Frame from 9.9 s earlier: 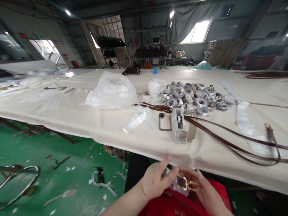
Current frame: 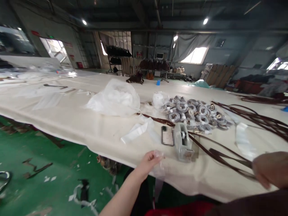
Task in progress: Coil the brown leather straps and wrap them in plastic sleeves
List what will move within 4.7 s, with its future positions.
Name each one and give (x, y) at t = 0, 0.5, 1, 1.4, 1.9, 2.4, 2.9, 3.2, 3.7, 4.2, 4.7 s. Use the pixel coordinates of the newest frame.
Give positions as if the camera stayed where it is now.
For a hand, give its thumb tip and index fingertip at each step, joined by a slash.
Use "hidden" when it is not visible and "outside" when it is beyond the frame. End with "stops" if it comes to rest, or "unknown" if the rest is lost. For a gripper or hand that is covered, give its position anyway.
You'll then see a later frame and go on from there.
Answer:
translucent plastic sleeve: (158, 171) outside outside outside outside outside outside outside outside outside (176, 205)
brown leather strap with gold buckle: hidden (227, 200) (222, 210) (234, 213) (231, 208) (234, 205) (235, 208) (227, 209) (232, 201) (235, 198) (239, 204)
left hand: (163, 159)/(164, 161) (193, 212)/outside outside outside outside outside outside outside outside outside (181, 212)/(177, 209)

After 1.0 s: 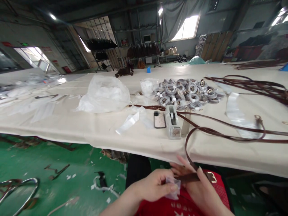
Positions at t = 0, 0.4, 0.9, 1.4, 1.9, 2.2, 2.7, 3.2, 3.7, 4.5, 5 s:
translucent plastic sleeve: (173, 188) (177, 195) (180, 188) (181, 189) (183, 189) (185, 189) (179, 190) (176, 186) (167, 174) (174, 186) (178, 183)
brown leather strap with gold buckle: (194, 168) (208, 169) (206, 167) (207, 164) (207, 165) (201, 167) (206, 161) (209, 158) (212, 161) (218, 168) (210, 168)
left hand: (177, 188)/(172, 192) (180, 200)/(173, 200) (183, 188)/(177, 191) (184, 193)/(177, 193) (185, 193)/(178, 192) (187, 192)/(182, 194) (183, 192)/(177, 192) (182, 190)/(177, 190) (171, 178)/(168, 176) (175, 192)/(177, 188) (180, 173)/(184, 188)
right hand: (196, 170)/(178, 164) (181, 173)/(191, 185) (185, 167)/(191, 179) (195, 163)/(198, 177) (193, 164)/(196, 177) (185, 170)/(187, 180) (201, 155)/(201, 168) (191, 156)/(191, 163) unknown

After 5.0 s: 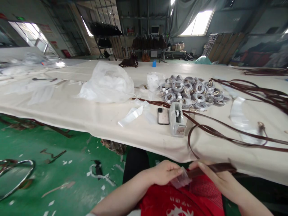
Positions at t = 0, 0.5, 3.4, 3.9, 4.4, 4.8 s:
translucent plastic sleeve: (181, 179) (168, 169) hidden (182, 157) (185, 163) (202, 153)
brown leather strap with gold buckle: (216, 168) (210, 161) (227, 129) (237, 120) (229, 151) (240, 136)
left hand: (184, 170)/(185, 184) (172, 160)/(168, 173) unknown
right hand: (199, 166)/(193, 168) (227, 155)/(212, 145) outside/(269, 83) unknown

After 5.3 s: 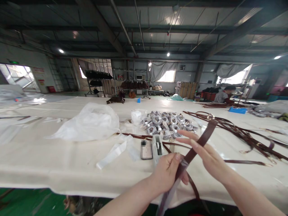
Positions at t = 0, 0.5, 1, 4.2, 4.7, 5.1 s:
translucent plastic sleeve: (171, 189) (180, 175) (177, 164) (146, 215) (157, 208) (151, 208)
brown leather strap with gold buckle: (191, 155) (192, 157) (180, 156) (146, 215) (155, 209) (151, 208)
left hand: (179, 152)/(186, 169) (186, 149)/(191, 162) (190, 117)/(192, 135) (142, 212)/outside (150, 188)/(160, 201) (143, 173)/(145, 171)
right hand: (190, 142)/(178, 140) (202, 127)/(186, 130) (192, 117)/(174, 114) unknown

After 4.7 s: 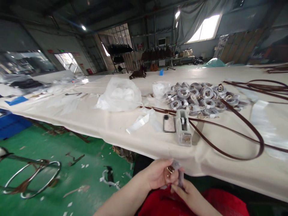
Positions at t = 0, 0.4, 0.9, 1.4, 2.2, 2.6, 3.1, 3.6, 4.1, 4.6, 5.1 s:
translucent plastic sleeve: (178, 174) (172, 171) (179, 170) (177, 172) (169, 169) (172, 176) (163, 158) (169, 174) (162, 155) (163, 157) (177, 179)
brown leather strap with gold buckle: (176, 174) (172, 171) (179, 170) (177, 172) (169, 169) (172, 176) (163, 158) (169, 174) (162, 155) (163, 157) (177, 179)
left hand: (172, 158)/(182, 170) (164, 144)/(167, 141) (179, 175)/(177, 183) (174, 169)/(179, 188) (164, 162)/(167, 152) (166, 160)/(176, 190) (160, 157)/(162, 148) (159, 152)/(171, 181) (146, 136)/(160, 149) (156, 148)/(160, 144) (178, 176)/(173, 191)

